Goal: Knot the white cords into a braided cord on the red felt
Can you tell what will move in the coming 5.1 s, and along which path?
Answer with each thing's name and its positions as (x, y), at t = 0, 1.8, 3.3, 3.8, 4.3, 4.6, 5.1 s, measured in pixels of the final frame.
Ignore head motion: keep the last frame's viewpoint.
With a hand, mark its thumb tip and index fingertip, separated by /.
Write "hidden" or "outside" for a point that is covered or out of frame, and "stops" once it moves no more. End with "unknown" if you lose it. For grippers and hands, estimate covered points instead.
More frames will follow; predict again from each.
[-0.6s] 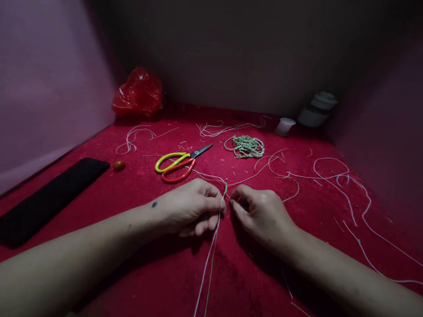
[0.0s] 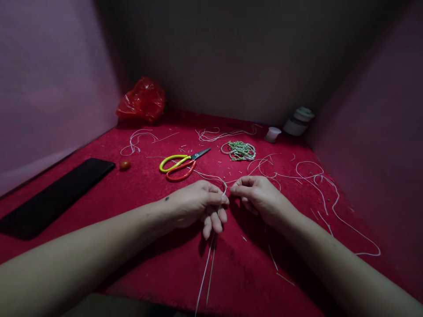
left hand: (229, 202)/(231, 208) (195, 176)/(189, 178) (230, 210)/(213, 204) (221, 215)/(213, 217) (228, 210)/(213, 211) (223, 195)/(218, 197) (223, 192)/(218, 200)
right hand: (230, 189)/(235, 195) (237, 191)/(242, 193) (242, 185)/(239, 188) (291, 162)/(293, 161) (315, 158)/(315, 151) (236, 191)/(234, 191) (235, 188)/(233, 193)

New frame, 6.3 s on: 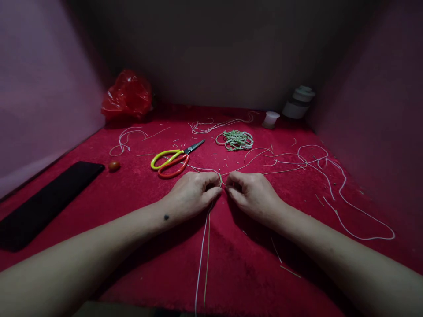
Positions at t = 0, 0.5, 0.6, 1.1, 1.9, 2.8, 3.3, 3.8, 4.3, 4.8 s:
left hand: (219, 188)/(216, 196) (218, 189)/(215, 197) (218, 189)/(215, 196) (222, 186)/(219, 194) (220, 189)/(224, 193) (180, 175)/(182, 181) (186, 167)/(185, 171) (215, 180)/(213, 183) (217, 185)/(213, 189) (215, 209)/(206, 214)
right hand: (232, 188)/(229, 192) (232, 189)/(230, 193) (232, 189)/(230, 193) (231, 186)/(230, 190) (231, 185)/(228, 190) (227, 184)/(237, 192) (228, 185)/(228, 189) (230, 184)/(222, 185) (223, 186)/(223, 190) (250, 160)/(252, 162)

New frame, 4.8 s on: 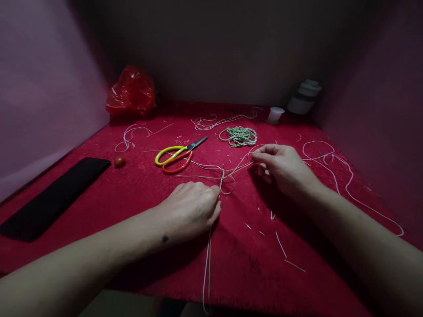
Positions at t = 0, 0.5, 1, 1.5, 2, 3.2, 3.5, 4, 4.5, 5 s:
left hand: (219, 204)/(210, 209) (215, 202)/(211, 207) (215, 203)/(209, 210) (220, 186)/(214, 189) (220, 185)/(215, 193) (218, 182)/(217, 188) stops
right hand: (254, 155)/(256, 158) (307, 135)/(314, 129) (319, 130)/(309, 126) (228, 181)/(228, 185) (234, 177)/(231, 180) (232, 183)/(221, 185) stops

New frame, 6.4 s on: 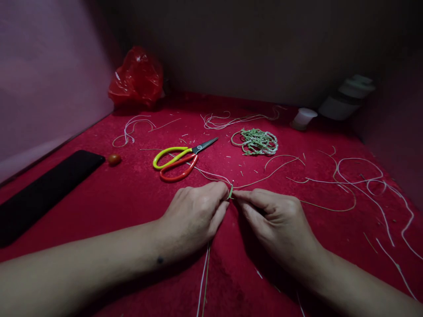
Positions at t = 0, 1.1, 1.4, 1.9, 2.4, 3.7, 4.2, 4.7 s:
white and green cords with a braided section: (231, 193) (231, 193) (230, 193) (231, 193) (231, 193) (239, 215) (245, 217) (252, 224)
left hand: (224, 203)/(221, 209) (225, 203)/(221, 208) (224, 203)/(221, 209) (224, 203)/(221, 209) (226, 203)/(221, 209) (246, 281)/(245, 271) (244, 270)/(246, 268) (244, 272)/(247, 273)
right hand: (243, 203)/(227, 200) (244, 201)/(227, 196) (245, 202)/(229, 196) (243, 199)/(230, 189) (245, 200)/(239, 185) (231, 190)/(235, 191) (238, 184)/(237, 190) (249, 193)/(246, 201)

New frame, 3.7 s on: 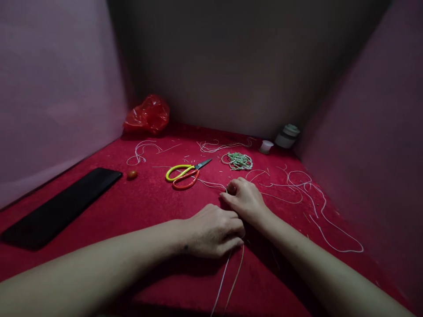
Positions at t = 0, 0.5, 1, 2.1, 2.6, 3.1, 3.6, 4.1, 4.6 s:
white and green cords with a braided section: (233, 207) (236, 208) (241, 211) (230, 195) stops
left hand: (241, 241)/(240, 240) (239, 236)/(240, 239) (239, 236)/(241, 239) (223, 189)/(224, 192) stops
right hand: (225, 193)/(228, 194) (230, 189)/(229, 194) (237, 194)/(235, 200) (231, 191)/(225, 191) (232, 191)/(225, 193) (231, 192)/(225, 193) (232, 191)/(225, 192) stops

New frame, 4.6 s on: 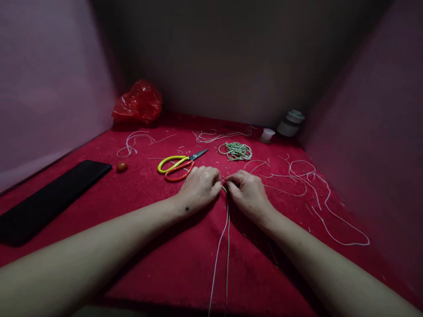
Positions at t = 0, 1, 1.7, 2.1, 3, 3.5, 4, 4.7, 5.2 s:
white and green cords with a braided section: (225, 189) (223, 185) (223, 185) (225, 186) (235, 190) (265, 172) (245, 187) (232, 195) (230, 194)
left hand: (218, 182)/(218, 185) (218, 177)/(217, 180) (221, 177)/(221, 181) (222, 176)/(223, 180) (222, 183)/(220, 187) (197, 147)/(195, 149) (187, 149)/(188, 145) (229, 190)/(224, 196) (226, 190)/(224, 195)
right hand: (230, 182)/(223, 183) (229, 179)/(221, 177) (225, 184)/(221, 181) (224, 183)/(225, 189) (232, 189)/(234, 190) (265, 168)/(265, 169) (237, 185)/(241, 187) (239, 171)/(242, 176) (225, 192)/(233, 200)

